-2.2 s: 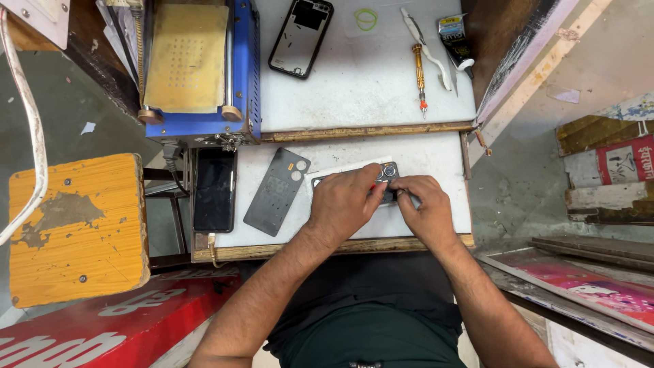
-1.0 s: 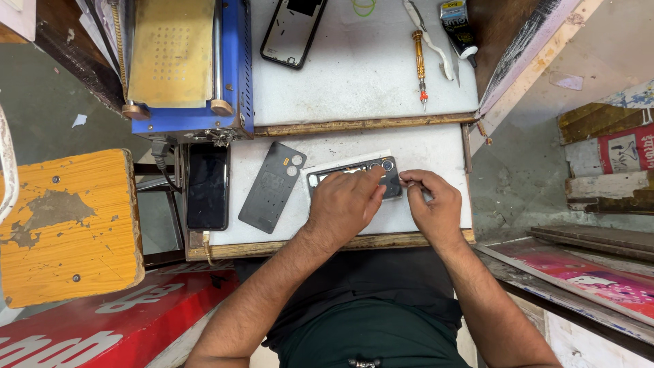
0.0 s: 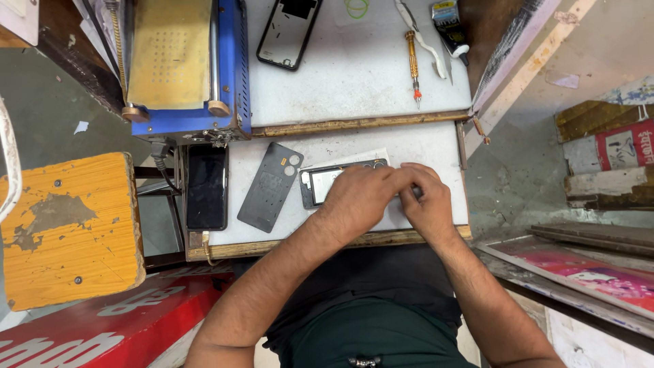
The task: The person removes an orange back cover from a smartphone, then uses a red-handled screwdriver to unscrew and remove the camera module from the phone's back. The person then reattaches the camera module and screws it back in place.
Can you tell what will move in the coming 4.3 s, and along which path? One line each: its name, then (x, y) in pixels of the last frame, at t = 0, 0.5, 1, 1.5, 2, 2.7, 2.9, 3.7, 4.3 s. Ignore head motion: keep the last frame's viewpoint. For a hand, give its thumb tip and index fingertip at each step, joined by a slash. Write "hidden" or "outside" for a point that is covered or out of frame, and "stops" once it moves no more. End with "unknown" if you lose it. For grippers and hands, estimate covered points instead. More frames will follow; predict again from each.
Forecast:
red-handled screwdriver: hidden hidden hidden hidden hidden (371, 165) (375, 170) (384, 164) hidden
left hand: (392, 184)/(404, 171) (391, 185)/(403, 166) (382, 182)/(394, 166) (388, 181)/(395, 166) (386, 181)/(394, 164) (381, 168)/(373, 146) (384, 172)/(374, 151) (386, 167)/(386, 141) (392, 167)/(392, 147)
right hand: (403, 184)/(400, 170) (402, 184)/(400, 170) (399, 187)/(397, 174) (397, 187)/(396, 172) (395, 188)/(394, 172) (398, 182)/(394, 166) (390, 186)/(391, 173) (392, 183)/(392, 176) (398, 177)/(395, 168)

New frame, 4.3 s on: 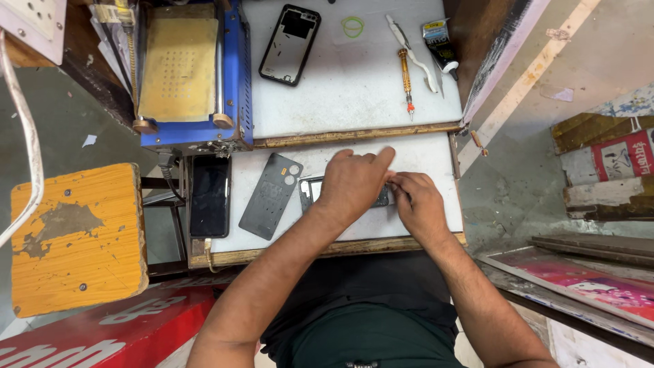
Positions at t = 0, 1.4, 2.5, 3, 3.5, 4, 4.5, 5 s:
left hand: (388, 176)/(388, 157) (382, 172)/(378, 154) (378, 175)/(375, 157) (379, 177)/(373, 158) (374, 180)/(367, 159) stops

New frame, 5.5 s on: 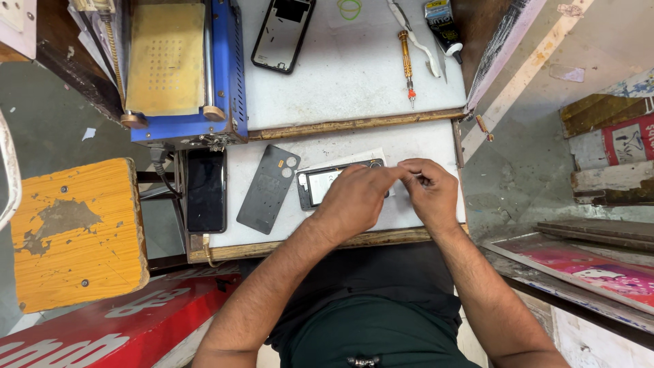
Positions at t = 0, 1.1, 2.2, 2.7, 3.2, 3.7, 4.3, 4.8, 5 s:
left hand: (381, 188)/(398, 168) (386, 185)/(396, 174) (391, 179)/(391, 162) (388, 179)/(383, 160) (387, 180)/(380, 161) (388, 194)/(400, 174) (390, 191)/(401, 179) (381, 194)/(393, 180) (387, 193)/(393, 178)
right hand: (400, 171)/(401, 165) (399, 189)/(397, 179) (394, 191)/(395, 182) (395, 189)/(395, 180) (394, 189)/(394, 180) (396, 193)/(395, 183) (400, 192)/(397, 183) (393, 198)/(396, 188) (389, 201)/(395, 193)

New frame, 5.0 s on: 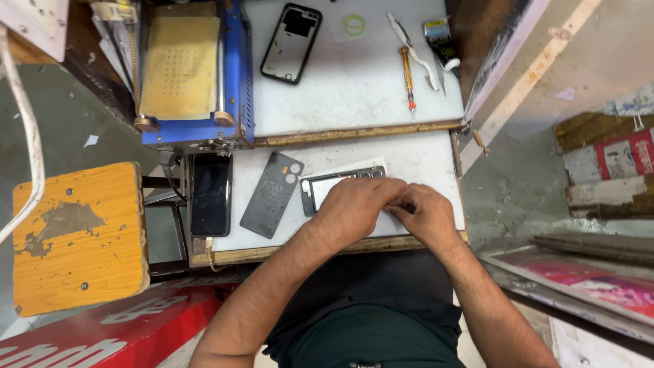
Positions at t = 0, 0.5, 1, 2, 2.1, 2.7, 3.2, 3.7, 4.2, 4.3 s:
red-handled screwdriver: hidden hidden (353, 186) (253, 222) (270, 211) (348, 178) (360, 175) hidden hidden hidden
left hand: (388, 200)/(394, 185) (387, 201)/(394, 187) (361, 188)/(352, 169) (259, 222)/(240, 206) (275, 215)/(257, 194) (357, 184)/(346, 155) (368, 180)/(363, 154) (374, 178)/(393, 161) (376, 179)/(396, 156) (380, 175)/(381, 156)
right hand: (389, 209)/(396, 201) (390, 207)/(396, 199) (391, 201)/(392, 195) (351, 189)/(348, 183) (380, 174)/(377, 167) (392, 172)/(381, 164) stops

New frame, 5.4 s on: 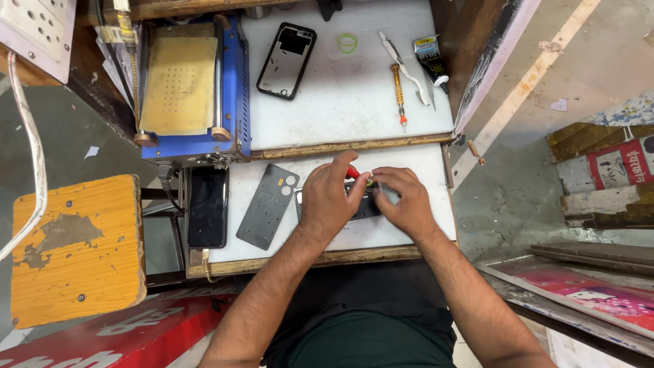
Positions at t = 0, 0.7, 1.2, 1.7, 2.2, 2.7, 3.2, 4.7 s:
red-handled screwdriver: (355, 174) (362, 169) (367, 166) (362, 164) (364, 169) (365, 165) hidden hidden
left hand: (366, 176)/(354, 155) (371, 175)/(368, 154) (370, 175)/(362, 156) (370, 171)/(366, 154) (367, 172)/(367, 155) (374, 170)/(367, 151) (384, 174)/(384, 156) (385, 177)/(383, 161)
right hand: (382, 191)/(375, 175) (381, 186)/(377, 174) (383, 186)/(378, 173) (382, 187)/(377, 174) (380, 185)/(376, 174) (389, 180)/(385, 166) (390, 188)/(387, 166) (382, 190)/(388, 152)

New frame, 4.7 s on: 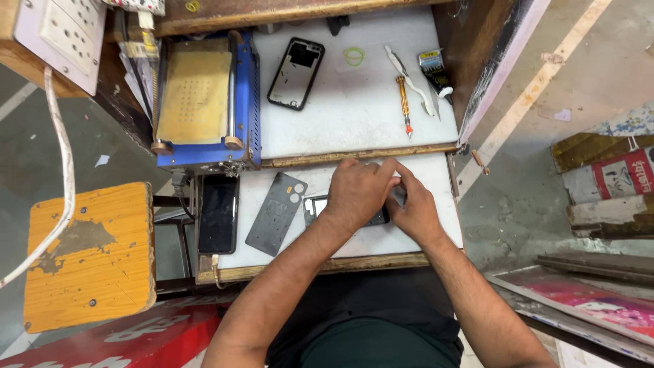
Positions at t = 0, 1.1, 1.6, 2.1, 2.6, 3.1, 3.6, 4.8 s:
smartphone with its back open: (346, 210) (346, 210) (346, 210) (346, 210) (345, 205) (341, 212) (272, 211) (274, 217)
red-handled screwdriver: hidden (212, 230) (241, 213) (240, 222) (240, 222) (240, 222) (240, 222) hidden
left hand: (391, 184)/(389, 169) (233, 232)/(217, 207) (255, 225)/(255, 218) (297, 222)/(299, 215) (354, 235)/(339, 188) (345, 221)/(330, 193) (266, 232)/(260, 218) (281, 245)/(269, 209)
right hand: (388, 197)/(394, 160) (397, 189)/(392, 177) (397, 189)/(391, 178) (396, 189)/(390, 178) (394, 190)/(388, 178) (393, 192)/(386, 181) (366, 203)/(358, 192) (316, 182)/(289, 182)

